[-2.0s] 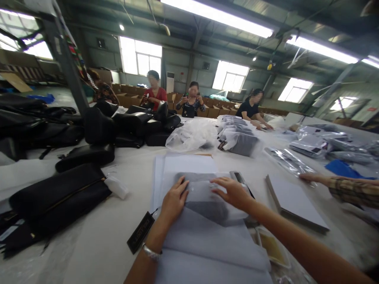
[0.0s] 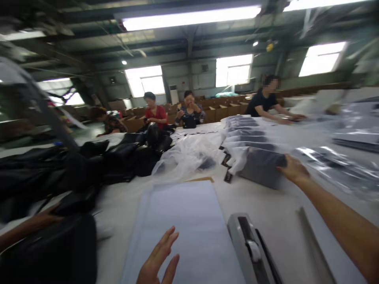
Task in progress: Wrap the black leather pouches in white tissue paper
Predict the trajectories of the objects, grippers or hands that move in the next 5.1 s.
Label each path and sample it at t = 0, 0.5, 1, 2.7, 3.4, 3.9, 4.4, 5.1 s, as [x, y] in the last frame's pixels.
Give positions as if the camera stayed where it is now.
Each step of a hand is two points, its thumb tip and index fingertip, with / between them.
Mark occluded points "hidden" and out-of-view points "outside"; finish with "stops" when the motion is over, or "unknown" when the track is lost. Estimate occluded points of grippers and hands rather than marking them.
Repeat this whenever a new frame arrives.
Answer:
black leather pouch with tag: [53, 254] [53, 254] [62, 266] [81, 227] outside outside [177, 283] outside

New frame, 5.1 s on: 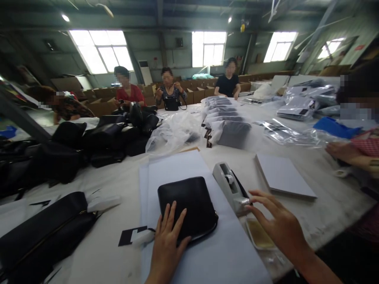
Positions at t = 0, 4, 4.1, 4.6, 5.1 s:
white tissue paper sheet: [192, 221] [192, 221] [181, 190] [184, 183] [190, 202]
left hand: [182, 231]/[185, 209] [175, 213]/[176, 201] [164, 189]/[167, 180] [168, 158]/[169, 158] [167, 189]/[172, 187]
right hand: [248, 206]/[248, 202] [198, 147]/[195, 146] [198, 147]/[195, 145] [204, 146]/[200, 146] [201, 180]/[189, 173]

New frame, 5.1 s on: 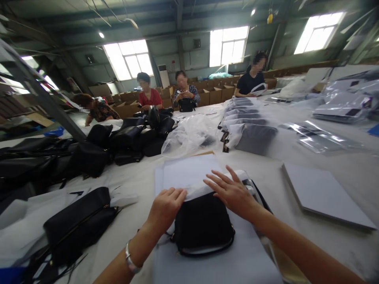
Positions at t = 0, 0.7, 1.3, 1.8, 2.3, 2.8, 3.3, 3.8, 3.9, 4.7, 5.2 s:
white tissue paper sheet: [204, 213] [205, 229] [209, 248] [212, 261] [208, 228] [205, 226] [205, 221] [205, 220] [205, 220] [203, 217] [203, 217]
left hand: [181, 196]/[186, 194] [210, 224]/[210, 204] [207, 250]/[207, 224] [209, 246]/[207, 221] [204, 239]/[204, 219] [199, 228]/[202, 218] [192, 214]/[195, 207] [184, 205]/[188, 195] [185, 206]/[192, 195] [204, 223]/[206, 208] [204, 225]/[207, 208]
right hand: [217, 190]/[204, 181] [220, 221]/[207, 215] outside outside [220, 218]/[219, 218] [217, 216]/[215, 213] [214, 209]/[217, 205] [212, 207]/[216, 204] [212, 207]/[216, 204] [265, 214]/[263, 210] [278, 227]/[276, 221]

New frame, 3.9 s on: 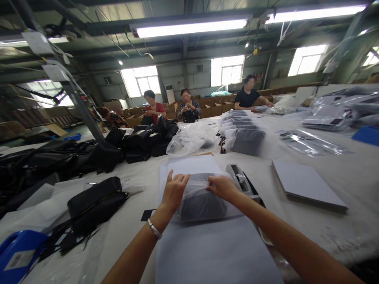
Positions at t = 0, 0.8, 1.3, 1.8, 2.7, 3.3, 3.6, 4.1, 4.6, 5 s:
left hand: [185, 183]/[191, 176] [201, 201]/[203, 189] [201, 201]/[203, 189] [200, 201]/[203, 189] [201, 200]/[203, 189] [200, 200]/[203, 189] [199, 201]/[203, 189] [200, 201]/[203, 189] [199, 199]/[201, 185] [180, 189]/[184, 178]
right hand: [208, 188]/[211, 186] [250, 191]/[250, 191] [256, 193]/[256, 193] [259, 207]/[258, 208] [212, 182]/[214, 181] [237, 173]/[238, 171] [248, 187]/[248, 193] [260, 203]/[258, 204] [272, 204]/[267, 202] [224, 193]/[219, 192]

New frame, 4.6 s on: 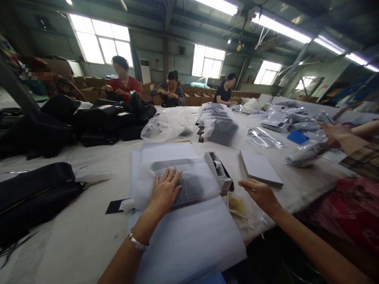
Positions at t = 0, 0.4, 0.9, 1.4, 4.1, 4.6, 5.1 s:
black leather pouch with tag: [176, 181] [179, 183] [178, 186] [178, 183] [206, 139] stops
black leather pouch with tag: [34, 199] [34, 199] [34, 199] [34, 199] [33, 196] [36, 195] [54, 174]
white tissue paper sheet: [176, 181] [180, 183] [179, 186] [179, 183] [205, 138] stops
left hand: [179, 185]/[181, 171] [158, 176]/[163, 164] [155, 176]/[156, 164] [155, 177]/[156, 165] [18, 193]/outside [3, 191]/outside [59, 172]/[15, 174]
right hand: [242, 185]/[238, 183] [206, 177]/[201, 177] [162, 175]/[163, 168] [182, 154]/[183, 154] unknown

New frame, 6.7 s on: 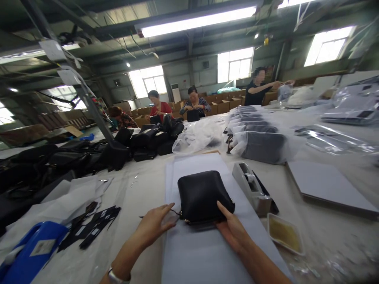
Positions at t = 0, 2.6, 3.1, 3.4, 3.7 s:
black leather pouch with tag: [204, 197] [186, 177] stops
right hand: [218, 201]/[216, 196] [206, 160]/[206, 161] [205, 159]/[207, 158] stops

